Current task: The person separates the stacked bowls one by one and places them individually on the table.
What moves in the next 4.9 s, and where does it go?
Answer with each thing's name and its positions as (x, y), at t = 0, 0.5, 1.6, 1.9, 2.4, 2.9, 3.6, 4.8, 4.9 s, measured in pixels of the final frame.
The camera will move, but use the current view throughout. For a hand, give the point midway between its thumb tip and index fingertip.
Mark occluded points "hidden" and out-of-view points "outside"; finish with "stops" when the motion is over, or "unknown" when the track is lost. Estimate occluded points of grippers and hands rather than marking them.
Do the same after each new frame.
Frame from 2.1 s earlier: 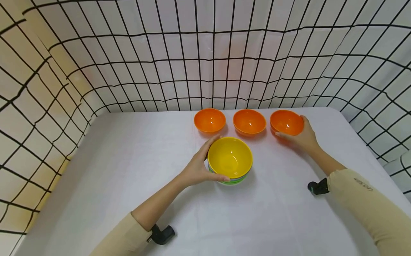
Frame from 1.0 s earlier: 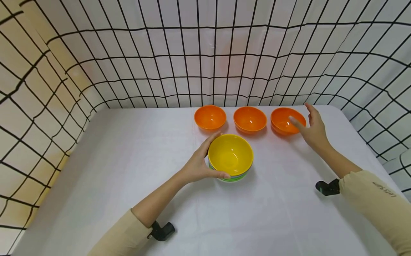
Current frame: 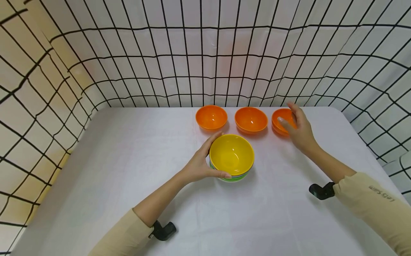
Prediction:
right hand: (285, 110) (259, 125) (237, 154) stops

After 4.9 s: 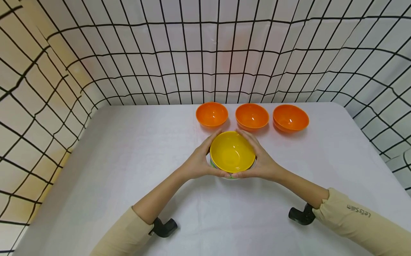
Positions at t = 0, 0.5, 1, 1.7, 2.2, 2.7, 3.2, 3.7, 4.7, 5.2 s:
yellow bowl: (232, 152) (233, 152) (234, 151) (239, 149) (250, 141) (274, 131) (319, 118) (334, 119) (329, 118) (330, 118)
right hand: (238, 151) (237, 151) (238, 150) (243, 148) (255, 139) (278, 130) (323, 118) (338, 117) stops

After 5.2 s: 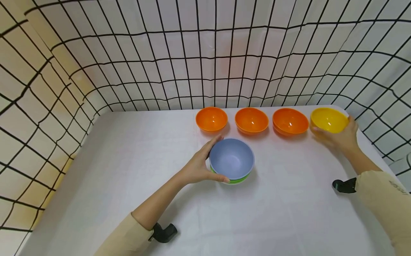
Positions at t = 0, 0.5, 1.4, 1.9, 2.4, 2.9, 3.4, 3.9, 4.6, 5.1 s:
blue bowl: (232, 159) (232, 159) (232, 159) (232, 159) (231, 160) (232, 160) (234, 159) (264, 136) (276, 141) (268, 148)
right hand: (337, 121) (342, 113) (281, 124) (239, 152) (236, 159) (236, 159) (239, 156) (270, 136) (282, 140) (275, 147)

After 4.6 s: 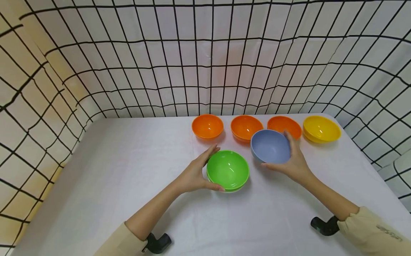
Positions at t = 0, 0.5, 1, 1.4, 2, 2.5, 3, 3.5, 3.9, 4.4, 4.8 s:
blue bowl: (271, 147) (264, 155) (262, 157) stops
right hand: (277, 146) (270, 153) (267, 155) (266, 155) (263, 155) (252, 161) (234, 165) (230, 168) stops

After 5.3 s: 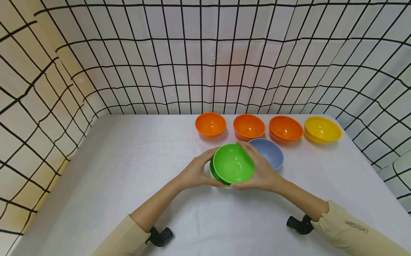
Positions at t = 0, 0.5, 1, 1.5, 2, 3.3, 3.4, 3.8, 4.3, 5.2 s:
green bowl: (233, 164) (238, 159) (263, 148) (281, 146) (301, 145) (302, 160) stops
right hand: (236, 162) (240, 159) (265, 147) (284, 144) (304, 144) (307, 157) (307, 158) (307, 158) (314, 152) (285, 153)

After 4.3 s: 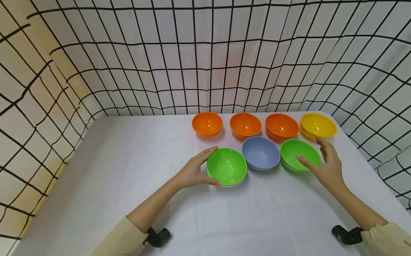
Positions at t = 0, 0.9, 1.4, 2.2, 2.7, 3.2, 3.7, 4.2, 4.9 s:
green bowl: (227, 166) (227, 166) (227, 166) (227, 166) (220, 169) (220, 169) (220, 170) (219, 171) (224, 167)
right hand: (309, 147) (281, 149) (260, 152) (228, 166) (226, 166) (226, 167) (226, 167) (225, 167) (232, 163)

